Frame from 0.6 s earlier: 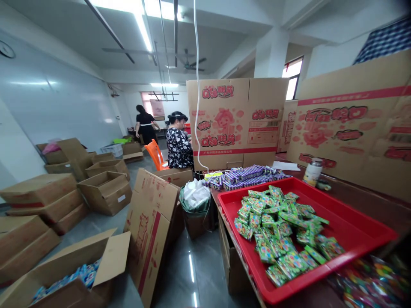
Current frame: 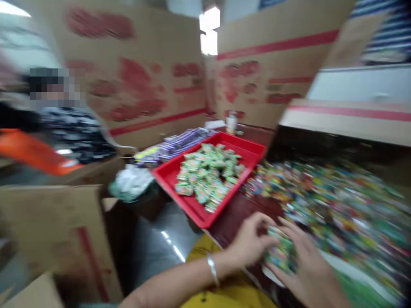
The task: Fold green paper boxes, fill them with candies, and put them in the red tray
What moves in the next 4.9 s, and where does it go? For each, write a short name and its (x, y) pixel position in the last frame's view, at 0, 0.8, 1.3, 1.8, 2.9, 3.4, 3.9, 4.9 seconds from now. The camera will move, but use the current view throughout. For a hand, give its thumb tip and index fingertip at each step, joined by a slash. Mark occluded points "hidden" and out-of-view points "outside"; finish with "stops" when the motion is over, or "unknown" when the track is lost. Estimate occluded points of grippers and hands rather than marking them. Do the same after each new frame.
small green paper box: (281, 250) (259, 235) (264, 233) (269, 231) (277, 242) (257, 199) hidden hidden
small green paper box: hidden hidden hidden hidden hidden hidden (299, 255) (287, 238)
left hand: (288, 247)/(278, 233) (258, 248)/(255, 235) unknown

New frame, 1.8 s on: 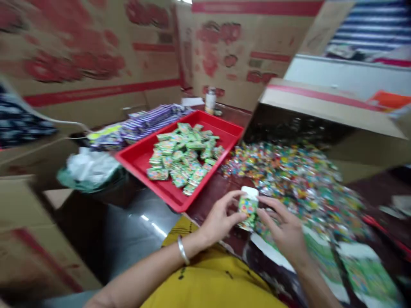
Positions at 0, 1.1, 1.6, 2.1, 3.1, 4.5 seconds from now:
small green paper box: (247, 210) (254, 219) (237, 181) hidden hidden hidden
small green paper box: hidden hidden hidden (269, 224) (263, 214) (255, 222)
left hand: (251, 219)/(248, 197) (256, 216)/(255, 199) (239, 179)/(242, 171) (262, 233)/(265, 204) (263, 210)/(265, 211) (263, 227)/(264, 231)

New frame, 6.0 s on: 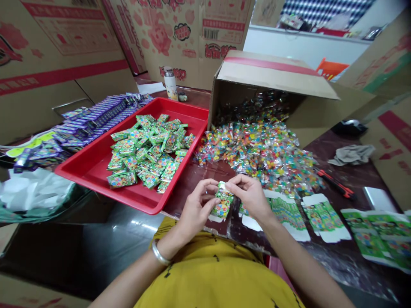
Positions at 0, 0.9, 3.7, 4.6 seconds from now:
small green paper box: (222, 203) (213, 200) (253, 204) hidden
left hand: (220, 199)/(217, 185) (210, 195)/(205, 185) unknown
right hand: (225, 186)/(229, 188) (247, 170)/(244, 168) (261, 188)/(258, 187) (259, 195)/(259, 188)

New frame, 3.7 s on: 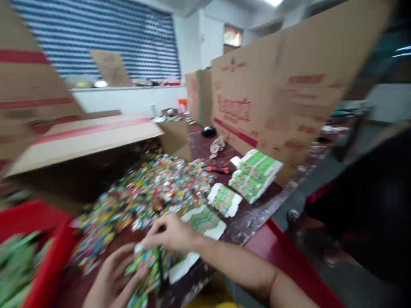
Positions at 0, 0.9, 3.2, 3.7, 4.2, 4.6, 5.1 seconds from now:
small green paper box: (112, 299) (112, 299) hidden hidden (132, 300) outside outside
right hand: (139, 250)/(147, 244) (171, 238)/(171, 228) unknown

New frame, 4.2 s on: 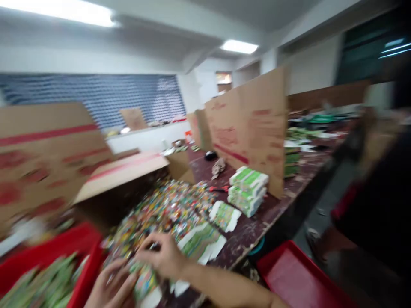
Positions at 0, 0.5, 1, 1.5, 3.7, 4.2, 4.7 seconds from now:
small green paper box: (145, 281) (128, 299) (121, 305) (122, 306) outside outside hidden
left hand: (139, 254)/(132, 251) (121, 297)/(116, 280) (108, 306)/(107, 296) outside/(116, 306) outside/(98, 305) outside (163, 287)/(153, 267)
right hand: (132, 256)/(140, 257) (121, 274)/(131, 273) outside/(106, 294) (167, 230)/(169, 228) unknown

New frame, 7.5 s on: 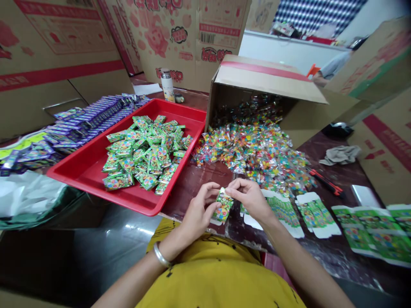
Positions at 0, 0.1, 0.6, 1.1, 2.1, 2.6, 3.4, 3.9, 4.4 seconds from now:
small green paper box: (222, 206) (221, 208) (218, 206) (211, 191) (221, 189) (222, 194) (222, 200) (212, 180) hidden
left hand: (220, 203)/(219, 188) (221, 204)/(221, 186) (214, 195)/(205, 193) (216, 198)/(213, 189) (220, 193)/(218, 189) (223, 198)/(219, 185) (223, 200)/(221, 181) unknown
right hand: (226, 190)/(231, 194) (226, 190)/(230, 196) (244, 170)/(240, 168) (240, 168)/(237, 168) (230, 170)/(230, 172) (224, 188)/(222, 187) (224, 183)/(228, 186) (212, 190)/(212, 175) (288, 184)/(283, 181)

